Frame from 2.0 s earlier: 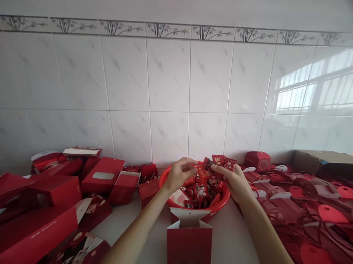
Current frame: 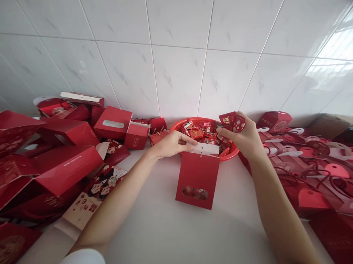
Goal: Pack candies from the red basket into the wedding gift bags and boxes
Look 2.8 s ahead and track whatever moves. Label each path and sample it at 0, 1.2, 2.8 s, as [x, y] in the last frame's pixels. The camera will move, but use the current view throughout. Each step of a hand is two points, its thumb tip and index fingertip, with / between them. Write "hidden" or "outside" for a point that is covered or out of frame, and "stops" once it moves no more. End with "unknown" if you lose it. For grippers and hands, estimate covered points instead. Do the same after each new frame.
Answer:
red gift bag with window: [197, 177] [193, 169] [199, 158]
left hand: [197, 149]/[200, 145] [189, 150]/[196, 142] [188, 133]/[190, 131]
right hand: [216, 128]/[225, 125] [203, 156]/[196, 138] [212, 131]/[211, 137]

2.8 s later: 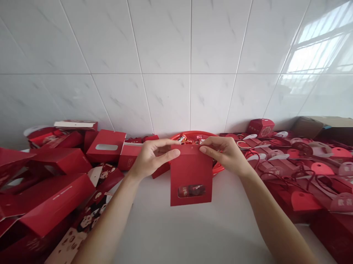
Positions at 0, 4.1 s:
gift bag with cartoon wedding couple: [82, 229] [155, 218]
left hand: [179, 151]/[181, 149] [159, 198]/[176, 181]

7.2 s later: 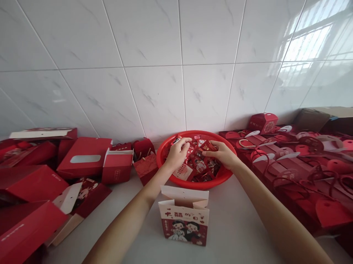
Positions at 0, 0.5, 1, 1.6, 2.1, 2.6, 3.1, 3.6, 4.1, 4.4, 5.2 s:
red polka-dot candy packet: hidden [193, 174] [193, 174] [193, 174] [193, 174] [198, 170] [191, 152] [190, 149] [190, 144] [192, 147] hidden
left hand: [189, 145]/[194, 142] [195, 150]/[198, 148] [194, 151]/[198, 152] [198, 155]/[196, 147] [203, 162]/[200, 162] [195, 179]/[205, 168] [197, 156]/[198, 146] [195, 152]/[195, 140] [196, 149]/[190, 141] [195, 148]/[195, 143] [189, 151]/[191, 149]

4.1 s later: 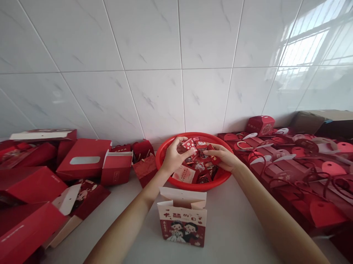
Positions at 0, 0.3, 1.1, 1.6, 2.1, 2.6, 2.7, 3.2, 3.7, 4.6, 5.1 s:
handful of assorted wrapped candies: [207, 152] [205, 150] [210, 147] [213, 146] [214, 148] stops
pale pink candy packet: [184, 175] [184, 175] [184, 175] [187, 153] [188, 144] [188, 144] [188, 144] [188, 144] [188, 144] hidden hidden
left hand: [195, 150]/[189, 142] [193, 149]/[194, 145] [187, 153]/[190, 150] [187, 148]/[189, 148] [183, 159]/[186, 163] [178, 171]/[187, 166] [180, 167]/[189, 162] [179, 151]/[182, 144] [187, 184]/[193, 172] [183, 174]/[192, 165] [186, 152]/[189, 150]
right hand: [203, 153]/[200, 147] [202, 153]/[200, 146] [213, 142]/[214, 141] [215, 141]/[216, 140] [214, 141]/[216, 140] [212, 142]/[213, 142] [212, 143]/[214, 142] [212, 143]/[214, 142] [212, 144]/[214, 143] stops

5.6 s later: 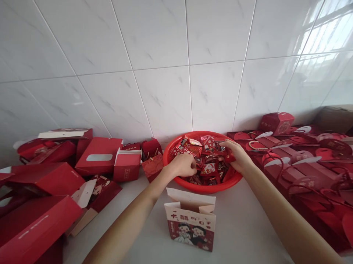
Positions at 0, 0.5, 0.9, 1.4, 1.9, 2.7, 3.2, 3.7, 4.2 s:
gift bag with cartoon wedding couple: [191, 222] [191, 222] [191, 222] [191, 222] [191, 222] [192, 218] [192, 207] stops
handful of assorted wrapped candies: [223, 150] [223, 150] [224, 151] [223, 152] [223, 152] [222, 152] [211, 162] [208, 171] [212, 173]
left hand: [192, 170]/[194, 173] [190, 179]/[198, 173] [194, 172]/[199, 174] [197, 148]/[199, 147] [180, 154]/[181, 150] [187, 191]/[182, 205] [187, 200]/[192, 180] [186, 205]/[193, 180] [187, 205]/[193, 178]
right hand: [219, 143]/[221, 143] [219, 144]/[221, 143] [218, 144]/[221, 144] [217, 145]/[217, 144] [216, 147]/[216, 145] [215, 145]/[218, 146] [216, 161]/[212, 156] [198, 179]/[190, 174] [204, 169]/[208, 165]

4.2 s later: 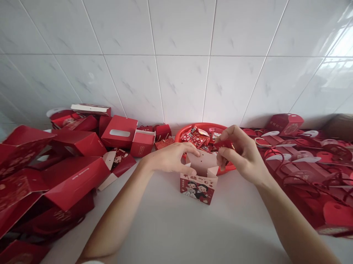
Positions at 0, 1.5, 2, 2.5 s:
gift bag with cartoon wedding couple: [199, 180] [199, 172] [199, 181] [201, 175]
small red wrapped candy: hidden [196, 202] [211, 151] hidden
left hand: [197, 175]/[203, 157] [199, 174]/[203, 157] [197, 172]/[203, 159] [195, 153]/[207, 137]
right hand: [218, 147]/[221, 144] [198, 202]/[194, 205] [211, 156]/[207, 148] [215, 160]/[210, 134]

